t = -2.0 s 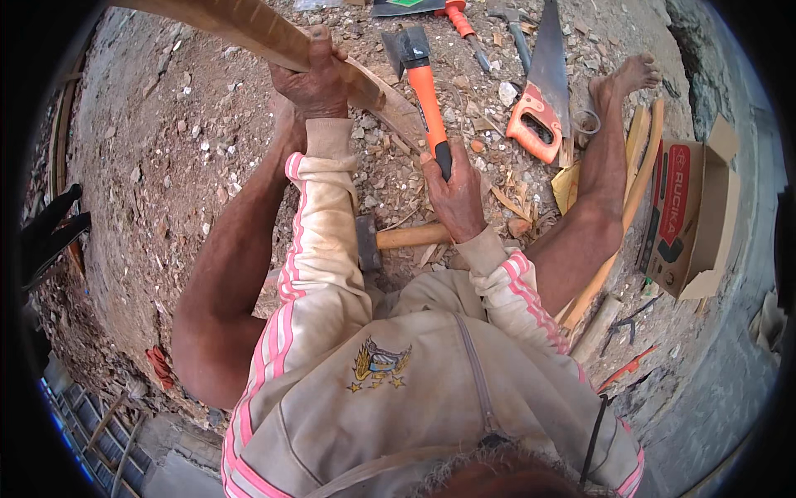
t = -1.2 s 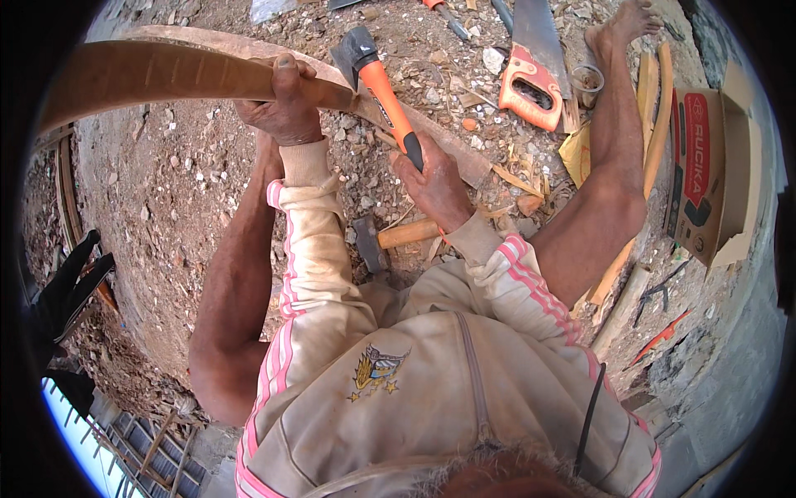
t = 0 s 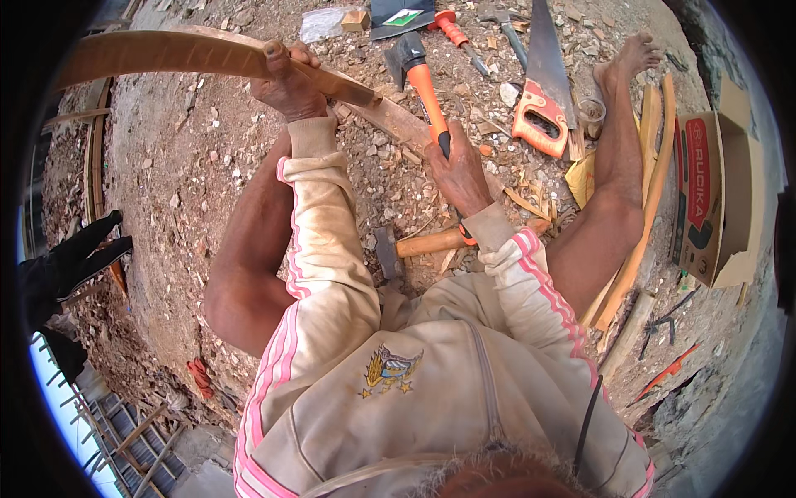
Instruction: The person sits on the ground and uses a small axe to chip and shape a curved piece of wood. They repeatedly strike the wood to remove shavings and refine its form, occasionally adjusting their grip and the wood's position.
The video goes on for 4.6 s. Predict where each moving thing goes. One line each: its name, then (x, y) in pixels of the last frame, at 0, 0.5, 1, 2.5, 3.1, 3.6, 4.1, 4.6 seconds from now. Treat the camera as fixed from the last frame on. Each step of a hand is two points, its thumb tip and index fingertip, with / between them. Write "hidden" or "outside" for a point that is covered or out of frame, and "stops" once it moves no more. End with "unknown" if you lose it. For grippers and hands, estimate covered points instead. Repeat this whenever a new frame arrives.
small axe with orange and black handle: (437, 120) (420, 112) (414, 121) (415, 125) (421, 114) (427, 117) (412, 125) (426, 124)
curved carved wooden handle: (243, 60) (265, 48) (262, 52) (260, 72) (267, 76) (265, 75) stops
left hand: (271, 49)/(283, 45) (274, 27)/(282, 38) (271, 24)/(278, 33) (271, 45)/(246, 52) (287, 52)/(246, 54) (280, 51)/(240, 60) (278, 56)/(268, 62) (279, 60)/(267, 65)
right hand: (429, 144)/(443, 137) (405, 134)/(421, 124) (406, 140)/(419, 131) (404, 146)/(418, 136) (410, 138)/(421, 131) (409, 137)/(420, 130) (408, 148)/(420, 141) (415, 147)/(425, 139)

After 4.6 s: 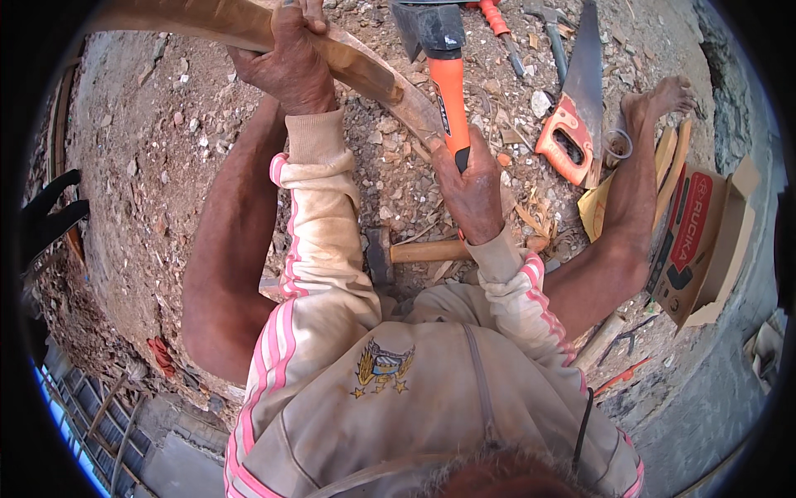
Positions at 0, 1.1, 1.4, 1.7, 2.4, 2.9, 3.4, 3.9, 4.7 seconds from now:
small axe with orange and black handle: (455, 121) (436, 122) (447, 124) (466, 126) (481, 125) (448, 133) stops
curved carved wooden handle: (255, 26) (224, 26) (261, 27) (269, 27) (280, 26) (269, 27) (248, 34) (275, 23) (269, 22)
left hand: (290, 5)/(270, 11) (258, 10)/(260, 11) (306, 3)/(277, 14) (316, 10)/(282, 8) (321, 14)/(274, 8) (308, 13)/(276, 12) (286, 18)/(255, 19) (322, 6)/(269, 7) (313, 4)/(266, 5)
right hand: (438, 147)/(450, 137) (435, 156)/(446, 148) (439, 154)/(451, 139) (443, 146)/(458, 141) (450, 144)/(461, 140) (443, 156)/(452, 148) (438, 156)/(448, 155) (437, 154)/(445, 148) (441, 151)/(450, 148)

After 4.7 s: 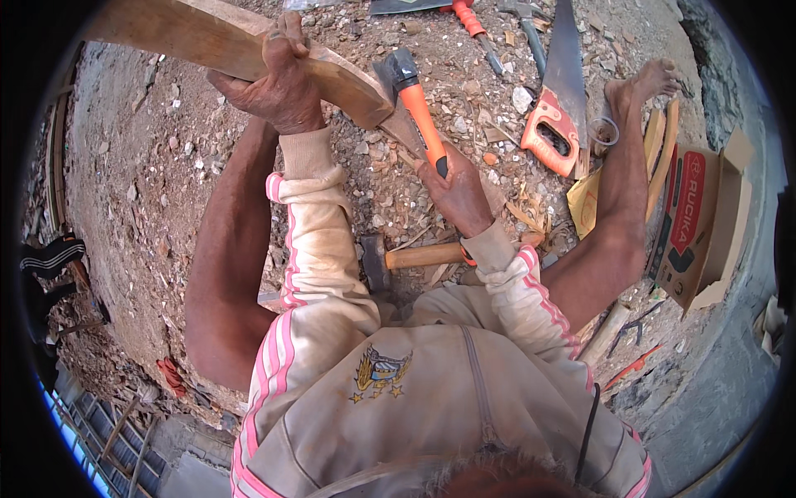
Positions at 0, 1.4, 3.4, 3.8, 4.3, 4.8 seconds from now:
small axe with orange and black handle: (428, 133) (422, 140) (427, 128) (430, 135) (452, 129) (459, 124)
curved carved wooden handle: (244, 51) (238, 58) (241, 58) (231, 66) (219, 76) (215, 80)
left hand: (282, 30)/(240, 35) (272, 41)/(237, 45) (276, 42)/(233, 48) (263, 49)/(233, 53) (243, 51)/(247, 53) (239, 57)/(238, 58)

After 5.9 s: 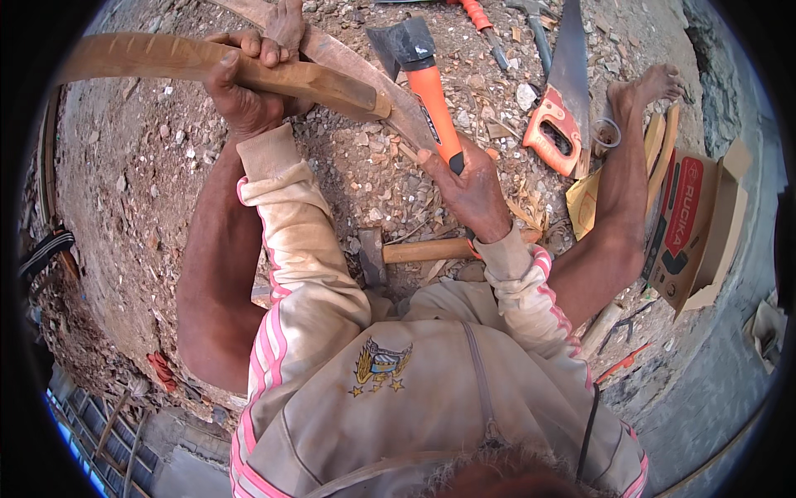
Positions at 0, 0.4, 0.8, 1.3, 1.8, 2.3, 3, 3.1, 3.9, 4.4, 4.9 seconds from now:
small axe with orange and black handle: (442, 126) (443, 142) (438, 141) (443, 140) (450, 140) (424, 124) (428, 110) (437, 117) (443, 124) (480, 140) (459, 144)
curved carved wooden handle: (211, 62) (215, 45) (212, 52) (213, 48) (214, 57) (179, 94) (215, 134) (236, 136) (247, 141) (269, 130) (272, 135)
left hand: (224, 57)/(231, 37) (213, 55)/(233, 26) (210, 58)/(228, 32) (209, 56)/(230, 26) (204, 59)/(228, 32) (132, 96)/(160, 80) (207, 114)/(215, 114) (230, 115)/(236, 115) (280, 144)/(272, 118) (306, 131)/(294, 112) (306, 133)/(297, 116)
right hand: (427, 159)/(434, 152) (433, 164)/(439, 160) (428, 163)/(437, 162) (432, 168)/(439, 165) (431, 168)/(438, 164) (420, 148)/(435, 139) (430, 144)/(440, 128) (437, 148)/(446, 134) (426, 127)/(432, 119) (471, 123)/(471, 121) (440, 130)/(447, 130)

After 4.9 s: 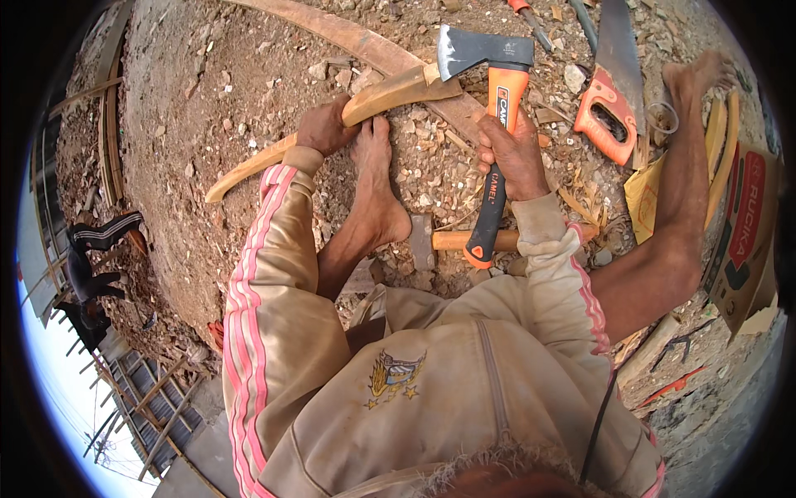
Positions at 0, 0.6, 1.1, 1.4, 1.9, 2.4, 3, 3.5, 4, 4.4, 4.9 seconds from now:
small axe with orange and black handle: (501, 127) (517, 122) (503, 123) (559, 110) (506, 127) (532, 121) (521, 124) (498, 130) (530, 116) (516, 122) (517, 124)
right hand: (480, 114)/(489, 114) (495, 108)/(502, 107) (480, 116)/(490, 114) (525, 96)/(533, 100) (494, 117)/(505, 116) (503, 107)/(512, 107) (503, 110)/(511, 110) (487, 120)/(496, 117) (494, 111)/(502, 109) (490, 112)/(498, 113) (497, 111)/(505, 109)

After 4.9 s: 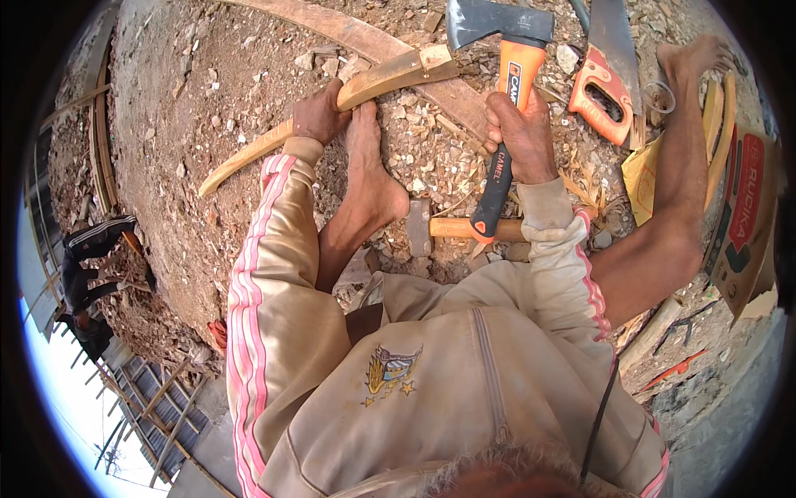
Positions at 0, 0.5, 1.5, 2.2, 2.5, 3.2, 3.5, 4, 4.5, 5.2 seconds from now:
small axe with orange and black handle: (511, 106) (488, 121) (524, 98) (531, 94) (524, 102) (528, 103) (510, 109) (537, 98) (503, 117) (502, 117)
right hand: (490, 93)/(498, 91) (469, 109)/(476, 106) (494, 90)/(503, 87) (497, 91)/(503, 87) (495, 93)/(503, 91) (505, 93)/(512, 92) (493, 100)/(501, 95) (501, 94)/(508, 93) (485, 103)/(494, 101) (484, 106)/(494, 102)

